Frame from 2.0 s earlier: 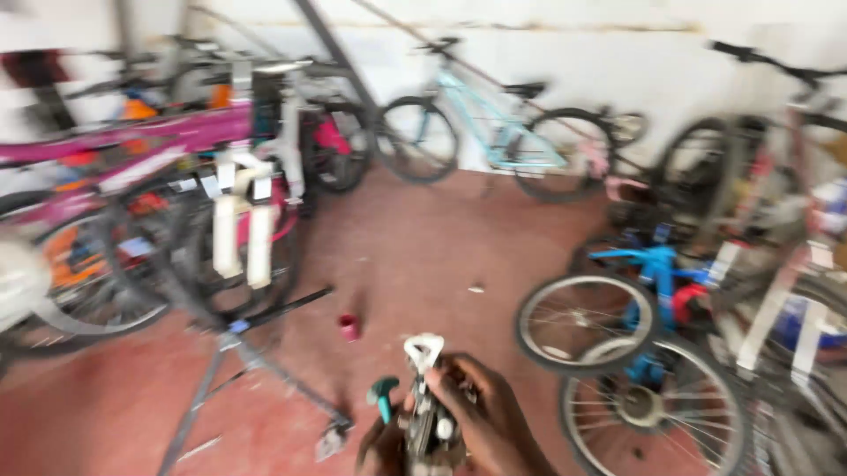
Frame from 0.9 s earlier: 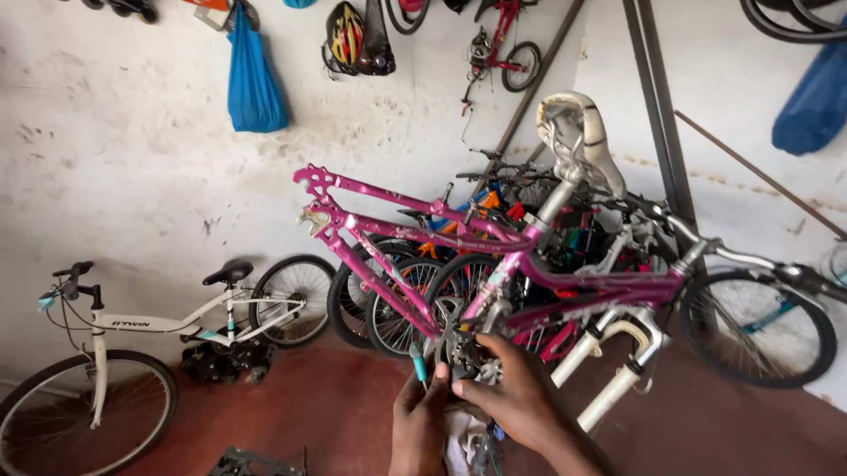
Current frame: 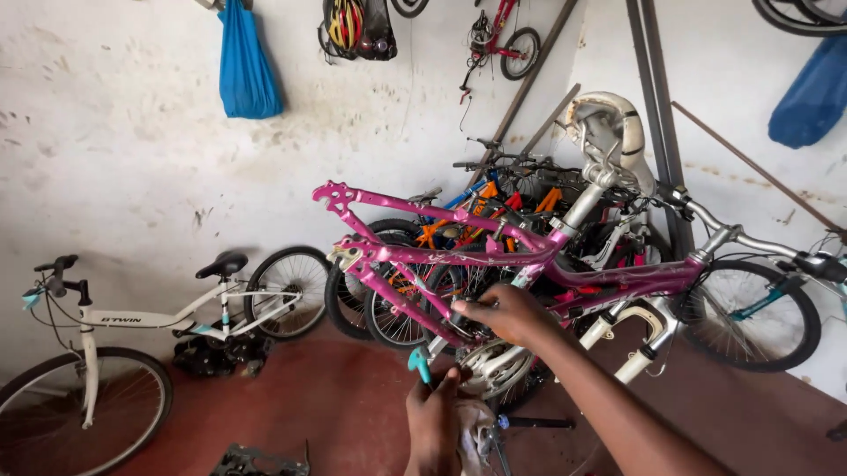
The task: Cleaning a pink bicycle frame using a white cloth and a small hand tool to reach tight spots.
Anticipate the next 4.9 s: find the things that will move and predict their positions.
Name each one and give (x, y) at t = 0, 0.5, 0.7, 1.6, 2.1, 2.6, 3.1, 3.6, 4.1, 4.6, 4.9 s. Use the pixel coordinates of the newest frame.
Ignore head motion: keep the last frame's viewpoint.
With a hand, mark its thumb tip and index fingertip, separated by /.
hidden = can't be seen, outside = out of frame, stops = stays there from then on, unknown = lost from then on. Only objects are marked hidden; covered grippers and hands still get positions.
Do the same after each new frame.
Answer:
teal T-handle hex key: (421, 365) (384, 399) (354, 434) (269, 470) (334, 443) (329, 464) (288, 455) (314, 443) (307, 443) (277, 350) (314, 332)
white cloth: (474, 434) (434, 462) outside outside (379, 442) (398, 443) outside outside outside (353, 414) (357, 436)
small silver derailleur hanger: hidden (502, 306) (432, 430) (329, 445) (358, 439) (384, 433) (338, 436) hidden hidden hidden (346, 320)
left hand: (456, 371)/(460, 367) (420, 401)/(427, 410) (395, 436)/(402, 430) (313, 460)/(316, 459) (374, 475)/(374, 455) (372, 452)/(376, 454) (334, 441)/(337, 443) (347, 454)/(339, 461) (344, 435)/(344, 443) (336, 342)/(333, 351) (349, 343)/(346, 340)
right hand: (456, 299)/(480, 304) (495, 304)/(481, 322) (448, 372)/(415, 377) outside (381, 436)/(387, 395) (414, 401)/(403, 414) (362, 424)/(360, 428) (351, 438)/(347, 434) (347, 426)/(352, 452) (345, 337)/(351, 319) (359, 285)/(355, 305)

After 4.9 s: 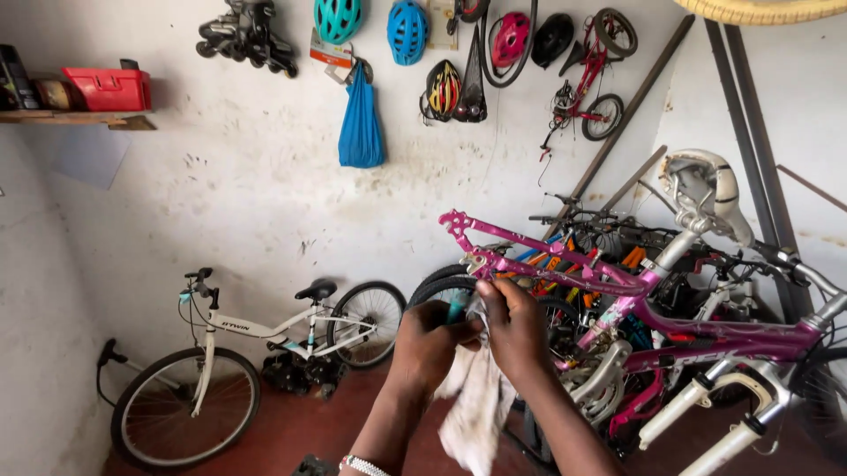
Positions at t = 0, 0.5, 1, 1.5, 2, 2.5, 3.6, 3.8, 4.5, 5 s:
teal T-handle hex key: (454, 312) (433, 304) (431, 321) (416, 342) (410, 364) (426, 380) (416, 381) (419, 376) (398, 385) (400, 386)
white cloth: (476, 403) (466, 357) (464, 358) (446, 392) (442, 401) (466, 444) (460, 423) (463, 426) (450, 422) (470, 429)
small silver derailleur hanger: (475, 308) hidden hidden hidden hidden hidden hidden hidden hidden (439, 358)
left hand: (479, 324)/(477, 322) (458, 317)/(444, 315) (456, 324)/(454, 322) (441, 352)/(440, 340) (440, 367)/(436, 371) (458, 386)/(451, 390) (454, 374)/(451, 360) (458, 371)/(451, 352) (440, 366)/(441, 357) (429, 363)/(439, 370)
right hand: (486, 284)/(479, 301) (473, 305)/(477, 285) (475, 293)/(467, 297) (447, 304)/(450, 308) (436, 336)/(446, 326) (481, 342)/(466, 351) (456, 360)/(461, 346) (455, 357)/(459, 348) (447, 364)/(447, 354) (476, 354)/(467, 359)

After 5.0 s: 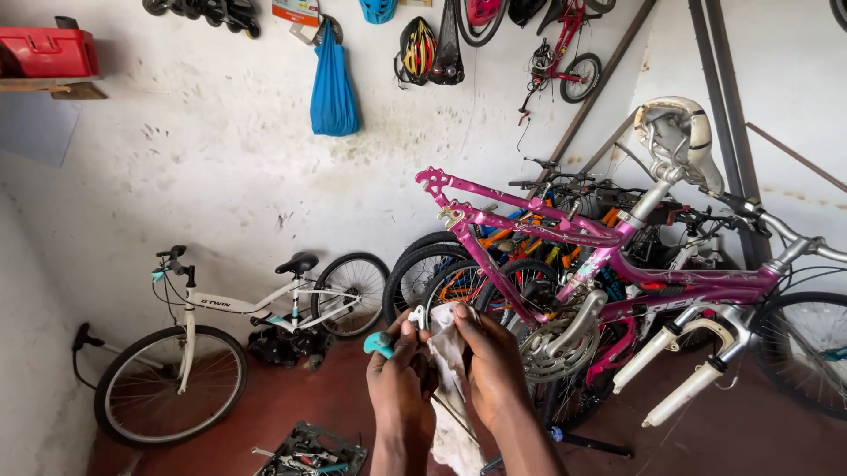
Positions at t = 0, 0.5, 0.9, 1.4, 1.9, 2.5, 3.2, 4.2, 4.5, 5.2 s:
teal T-handle hex key: (380, 346) (378, 336) (379, 336) (383, 331) (392, 333) (380, 332) (400, 334) (396, 335) (393, 335) (394, 328)
white cloth: (451, 383) (434, 381) (441, 384) (440, 384) (442, 399) (435, 386) (448, 418) (442, 400) (445, 412) (446, 416)
small silver derailleur hanger: (418, 317) (421, 316) (419, 315) (422, 310) (432, 316) (420, 315) (442, 319) (436, 324) (435, 325) (435, 318)
left hand: (409, 323)/(419, 329) (410, 320)/(420, 314) (402, 314)/(412, 330) (403, 313)/(421, 306) (413, 314)/(429, 311) (406, 311)/(421, 303) (434, 321)/(439, 324) (429, 333)/(426, 354) (424, 332)/(430, 328) (424, 314)/(436, 330)
right hand: (456, 311)/(447, 317) (436, 317)/(436, 315) (441, 310)/(440, 324) (437, 318)/(436, 322) (444, 318)/(434, 336) (432, 319)/(431, 331) (463, 314)/(454, 323) (445, 322)/(454, 313) (452, 322)/(452, 317) (448, 322)/(441, 307)

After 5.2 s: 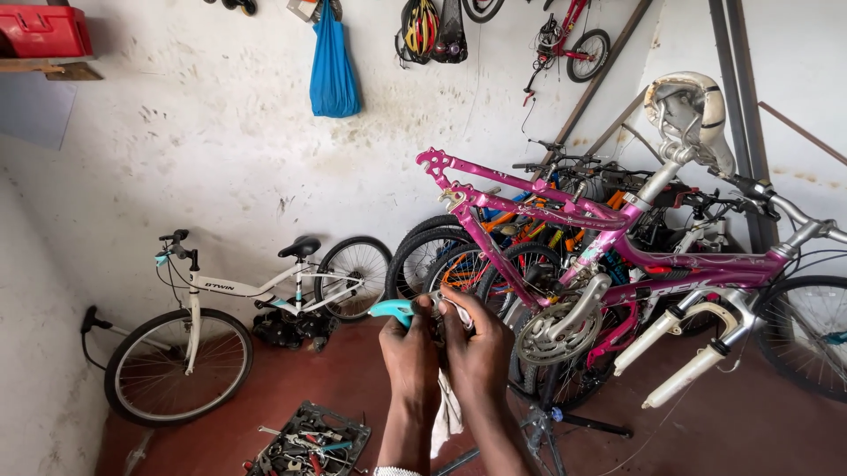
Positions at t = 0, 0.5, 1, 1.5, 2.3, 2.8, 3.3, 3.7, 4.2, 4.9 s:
teal T-handle hex key: (394, 311) (399, 314) (399, 315) (395, 327) (391, 334) (390, 330) (389, 342) (401, 340) (397, 334) (397, 330)
white cloth: (446, 397) (447, 407) (449, 387) (451, 414) (450, 406) (441, 305) (453, 384) (455, 400) (454, 370) (444, 392)
small silver derailleur hanger: (435, 300) hidden hidden hidden hidden hidden (429, 309) (429, 309) (424, 313) (439, 316)
left hand: (425, 296)/(436, 312) (430, 303)/(431, 328) (430, 303)/(439, 315) (430, 314)/(443, 311) (426, 316)/(438, 307) (426, 316)/(436, 305) (418, 320)/(430, 324) (436, 323)/(434, 304) (430, 317)/(439, 301) (436, 321)/(441, 330)
right hand: (448, 305)/(441, 290) (443, 302)/(445, 294) (449, 304)/(450, 297) (461, 294)/(459, 297) (429, 300)/(431, 320) (456, 291)/(449, 304) (451, 308)/(449, 304) (450, 320)/(446, 311) (458, 331)/(464, 301) (448, 300)/(448, 301)

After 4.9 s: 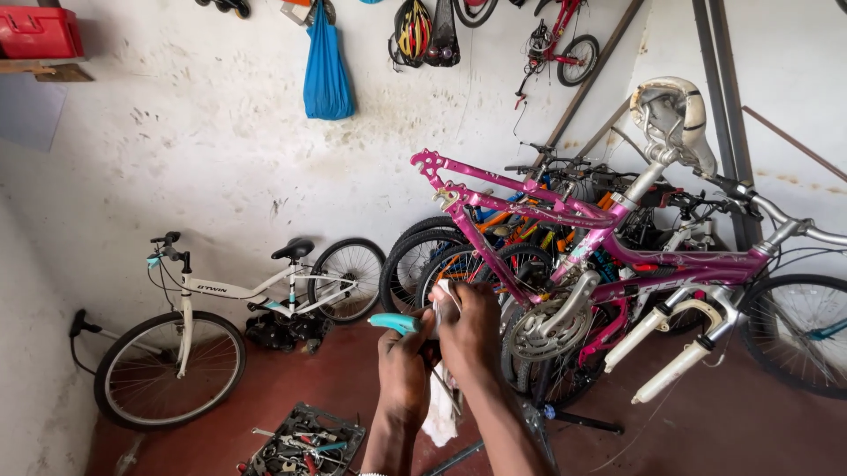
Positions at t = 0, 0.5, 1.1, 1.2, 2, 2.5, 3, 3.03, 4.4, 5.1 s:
teal T-handle hex key: (396, 323) (396, 316) (398, 318) (398, 320) (390, 321) (383, 310) (408, 318) (407, 322) (386, 324) (400, 327)
white cloth: (441, 383) (431, 385) (443, 375) (443, 366) (438, 384) (437, 387) (442, 399) (447, 398) (440, 381) (446, 391)
left hand: (433, 313)/(438, 322) (430, 313)/(419, 334) (427, 305)/(426, 324) (429, 307)/(426, 322) (426, 308)/(425, 327) (423, 311)/(407, 331) (438, 314)/(442, 322) (438, 316)/(445, 317) (417, 312)/(405, 337) (437, 313)/(424, 347)
right hand: (445, 295)/(444, 295) (438, 295)/(430, 294) (447, 306)/(451, 288) (444, 307)/(450, 290) (441, 304)/(440, 297) (444, 312)/(433, 299) (461, 311)/(457, 308) (463, 315)/(461, 314) (441, 313)/(434, 298) (449, 318)/(447, 311)

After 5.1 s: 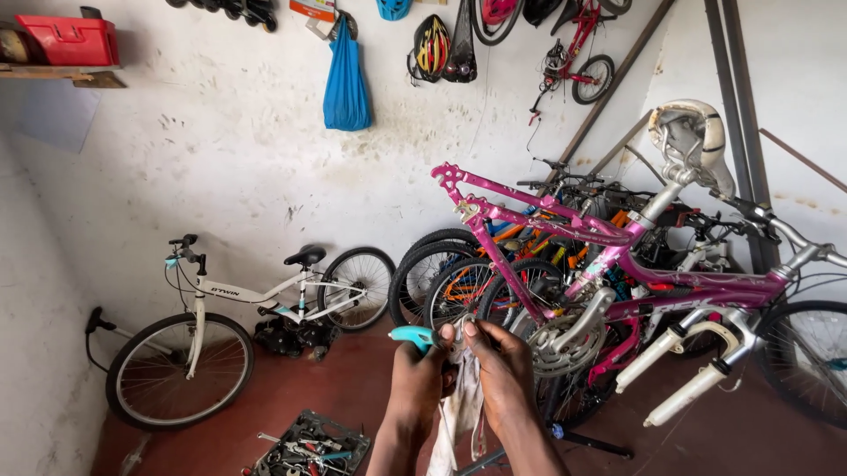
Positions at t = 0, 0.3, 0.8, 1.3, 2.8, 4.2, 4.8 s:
teal T-handle hex key: (416, 337) (428, 331) (416, 348) (419, 335) (412, 342) (395, 350) (397, 350)
white cloth: (459, 403) (460, 412) (467, 403) (458, 402) (463, 390) (455, 385) (454, 392)
small silver derailleur hanger: (462, 327) (468, 329) (468, 316) (470, 319) (462, 326) (443, 335) (438, 324)
left hand: (452, 325)/(438, 358) (458, 332)/(460, 349) (463, 337)/(462, 331) (454, 326)/(442, 357) (451, 333)/(451, 344) (428, 322)/(422, 359) (438, 333)/(439, 323)

